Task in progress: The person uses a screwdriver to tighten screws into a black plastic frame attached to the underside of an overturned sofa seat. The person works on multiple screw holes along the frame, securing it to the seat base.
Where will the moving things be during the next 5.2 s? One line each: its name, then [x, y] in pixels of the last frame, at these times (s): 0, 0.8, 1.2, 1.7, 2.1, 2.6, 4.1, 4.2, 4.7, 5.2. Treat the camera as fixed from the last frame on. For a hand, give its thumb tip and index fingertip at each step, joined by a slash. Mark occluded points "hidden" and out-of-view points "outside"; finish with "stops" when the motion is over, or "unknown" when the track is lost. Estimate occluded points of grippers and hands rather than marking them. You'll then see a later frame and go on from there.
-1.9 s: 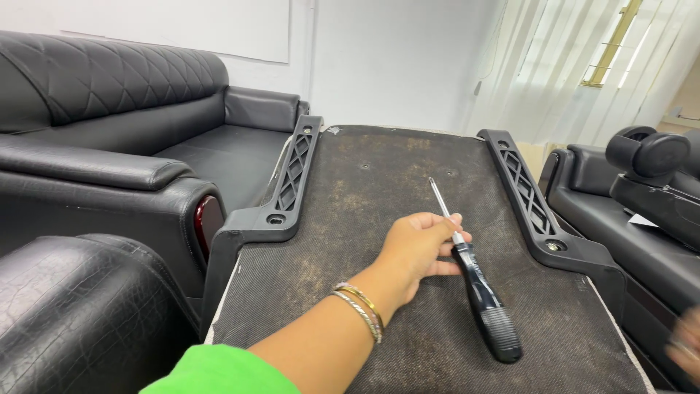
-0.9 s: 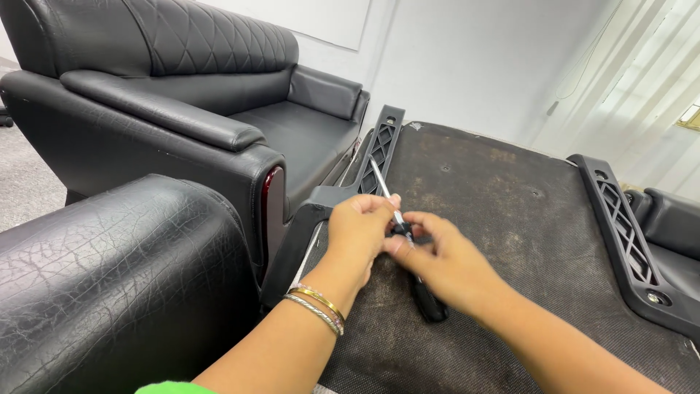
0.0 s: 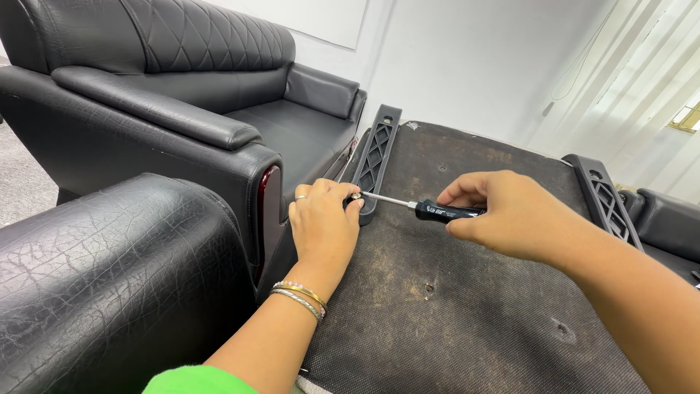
black-handled screwdriver: [437, 212] [447, 176] [452, 180] [450, 182] [436, 181] [424, 168] [414, 164] [416, 160] [411, 165] [378, 141]
left hand: [360, 202]/[356, 194] [360, 204]/[358, 195] [359, 202]/[358, 195] [360, 205]/[361, 202] [355, 207]/[351, 198] stops
right hand: [455, 230]/[448, 213] [472, 190]/[467, 169] [476, 193]/[473, 171] [475, 195]/[469, 171] [462, 189]/[452, 175] [449, 172]/[440, 159] [441, 167]/[429, 153] [441, 163]/[429, 149] [432, 170]/[418, 154] [389, 116]/[373, 74]

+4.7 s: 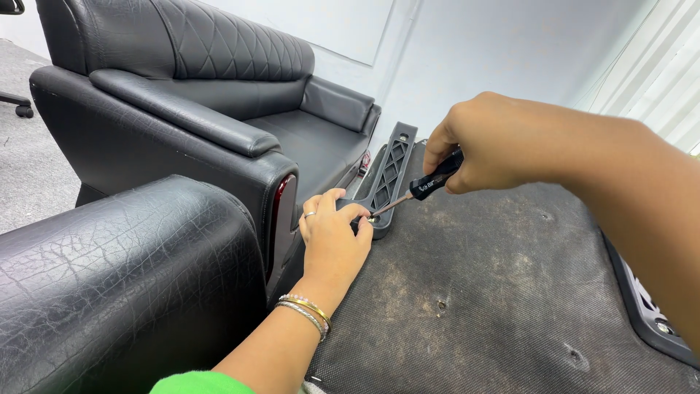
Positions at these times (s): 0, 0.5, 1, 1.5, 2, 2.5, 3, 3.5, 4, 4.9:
black-handled screwdriver: [430, 184] [400, 159] [396, 155] [396, 154] [392, 153] [396, 153] [399, 155] [398, 151] [402, 151] [396, 154]
right hand: [451, 190]/[436, 174] [412, 136]/[399, 95] [408, 106]/[410, 81] [400, 104]/[423, 95] [401, 96]/[398, 77] [399, 98]/[409, 86] [425, 101]/[409, 79] [419, 100]/[414, 76] [430, 94]/[439, 92] [406, 107]/[419, 94]

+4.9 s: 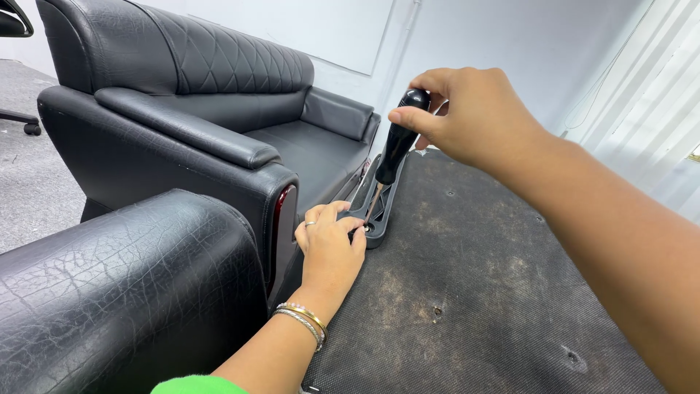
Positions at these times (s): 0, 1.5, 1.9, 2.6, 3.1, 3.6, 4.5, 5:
right hand: [398, 116]/[411, 103] [411, 109]/[401, 98] [410, 109]/[425, 109] [409, 107]/[413, 92] [416, 104]/[404, 82] [403, 100]/[400, 88] [429, 108]/[418, 91] [409, 106]/[417, 96]

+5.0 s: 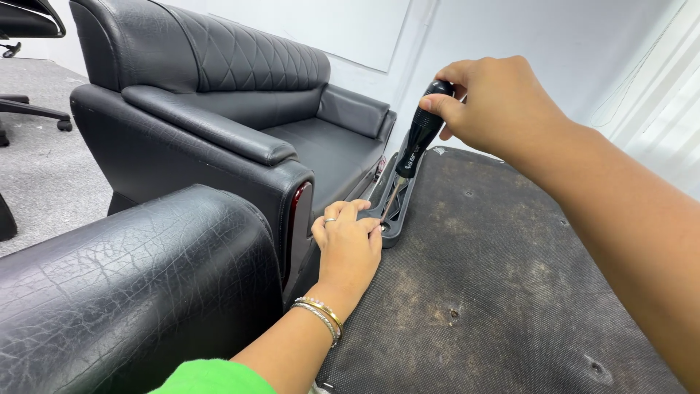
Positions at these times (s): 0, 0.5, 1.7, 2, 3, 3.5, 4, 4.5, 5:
right hand: [432, 106]/[440, 95] [426, 106]/[450, 97] [439, 113]/[437, 100] [419, 112]/[429, 93] [425, 122]/[408, 95] [410, 122]/[419, 93] [418, 117]/[426, 92] [425, 113]/[419, 91] [437, 117]/[437, 102]

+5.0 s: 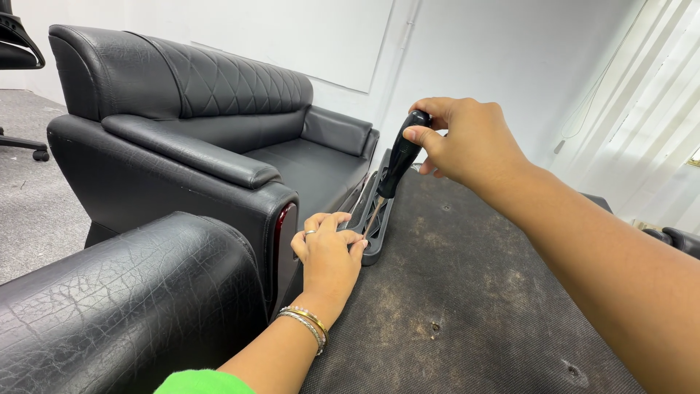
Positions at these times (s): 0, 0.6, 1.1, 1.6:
black-handled screwdriver: [390, 177] [404, 183] [487, 228] [467, 292]
left hand: [365, 245]/[361, 244] [366, 244]/[362, 242] [396, 235]/[384, 233] [473, 273]/[454, 268]
right hand: [409, 133]/[409, 118] [426, 146]/[432, 124] [563, 228]/[559, 223] [506, 361]/[520, 335]

